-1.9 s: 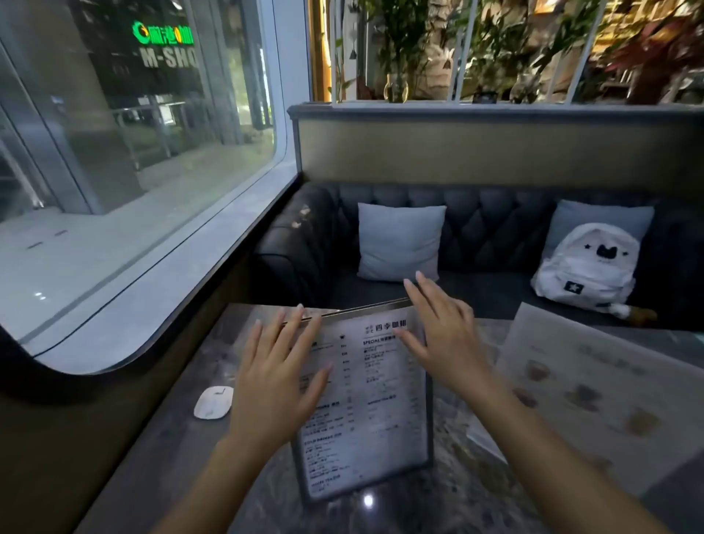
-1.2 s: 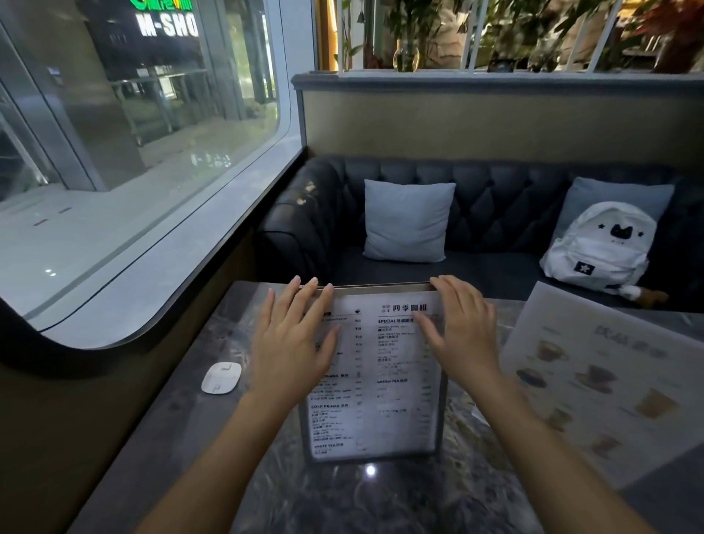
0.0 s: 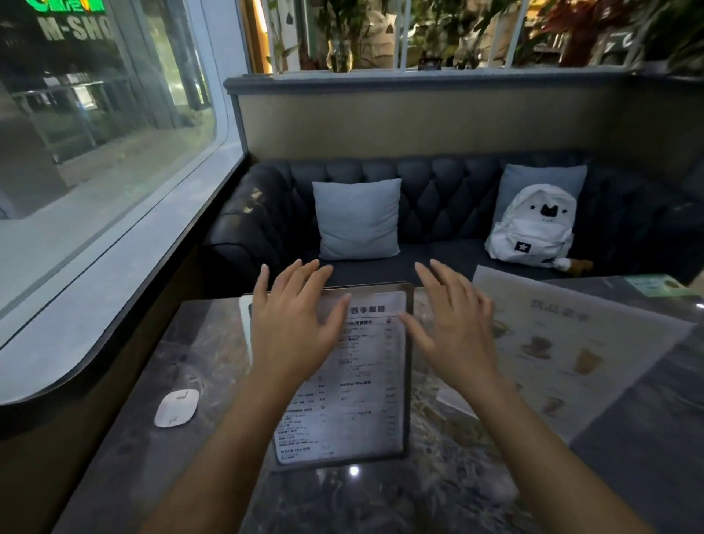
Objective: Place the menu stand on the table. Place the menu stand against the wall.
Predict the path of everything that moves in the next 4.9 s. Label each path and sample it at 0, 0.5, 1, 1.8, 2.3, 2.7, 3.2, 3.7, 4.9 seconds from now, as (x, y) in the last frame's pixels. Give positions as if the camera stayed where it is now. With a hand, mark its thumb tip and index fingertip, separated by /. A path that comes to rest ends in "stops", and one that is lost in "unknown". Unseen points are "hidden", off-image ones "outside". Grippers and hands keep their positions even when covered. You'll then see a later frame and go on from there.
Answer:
metal-framed coffee menu stand: (339, 383) (339, 383) (339, 383) (339, 383) (339, 383) (339, 383) (337, 371) (334, 372) outside
left hand: (344, 293)/(327, 268) (522, 305)/(515, 259) (523, 316)/(516, 275) (531, 328)/(519, 287) (469, 312)/(445, 276) (321, 314)/(296, 284) (256, 355)/(252, 340) (270, 396)/(270, 388) outside
right hand: (401, 312)/(420, 266) (580, 333)/(618, 290) (586, 344)/(628, 299) (579, 326)/(616, 280) (497, 332)/(519, 282) (389, 349)/(405, 296) (392, 349)/(418, 310) (400, 376)/(398, 370) (201, 450)/(190, 452)

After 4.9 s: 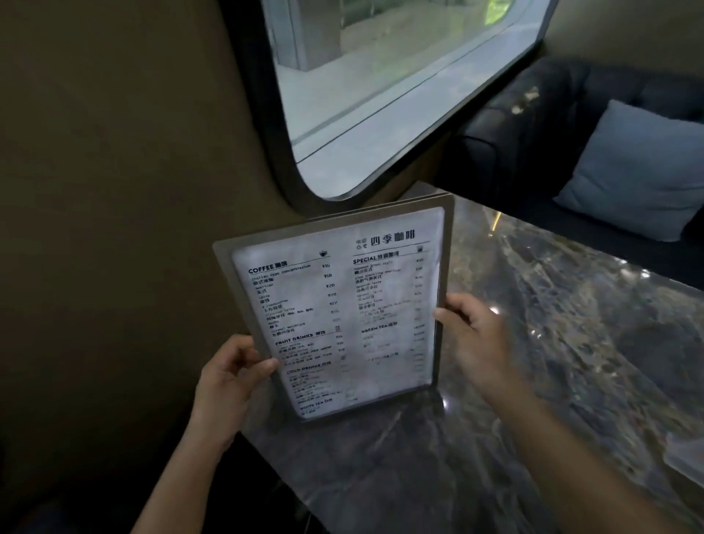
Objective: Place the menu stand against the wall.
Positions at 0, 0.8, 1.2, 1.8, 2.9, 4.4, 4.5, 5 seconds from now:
metal-framed coffee menu stand: (350, 314) (302, 333) (305, 333) (317, 332) (307, 302) (229, 306) stops
left hand: (275, 362)/(268, 364) (221, 427)/(208, 429) (241, 433)/(225, 407) (273, 453)/(266, 442) (240, 427)/(233, 431) (297, 418)/(284, 425) (333, 394)/(321, 386) (522, 400)/(506, 364)
right hand: (435, 307)/(430, 302) (346, 297)/(339, 289) (351, 302)/(352, 293) (369, 348)/(377, 352) (337, 325)/(348, 322) (359, 339)/(374, 327) (379, 350)/(395, 327) (576, 432)/(604, 407)

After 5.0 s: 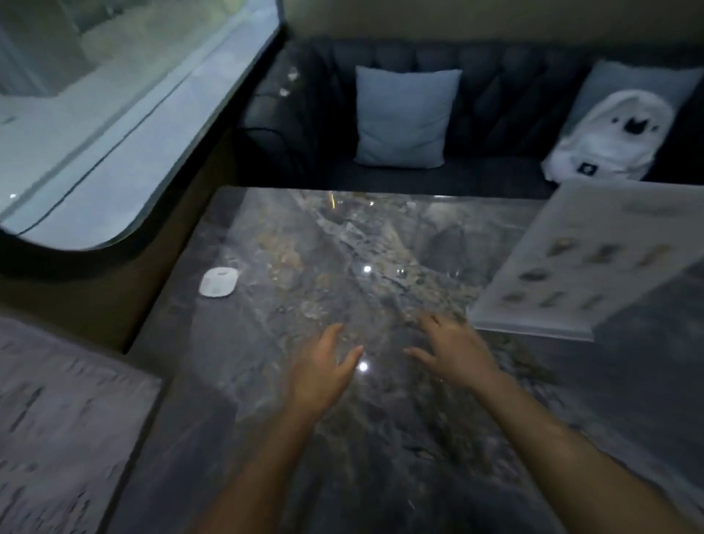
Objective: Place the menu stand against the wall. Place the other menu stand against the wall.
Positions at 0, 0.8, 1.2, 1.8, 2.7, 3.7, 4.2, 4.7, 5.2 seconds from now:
clear acrylic drinks picture menu stand: hidden (580, 261) (577, 258) (483, 238) (225, 270) (114, 262) (84, 248) (72, 241) (62, 241)
left hand: (359, 346)/(340, 323) (508, 299)/(488, 279) (495, 277)/(490, 277) (407, 265)/(411, 262) (141, 323)/(157, 324) (34, 300)/(41, 297) (6, 284)/(8, 281) outside outside
right hand: (405, 346)/(416, 315) (615, 328)/(643, 314) (603, 292)/(616, 291) (528, 261)/(527, 260) (274, 260)/(280, 250) (167, 235)/(188, 232) (138, 226)/(156, 224) (139, 232)/(145, 215) (127, 232)/(139, 213)

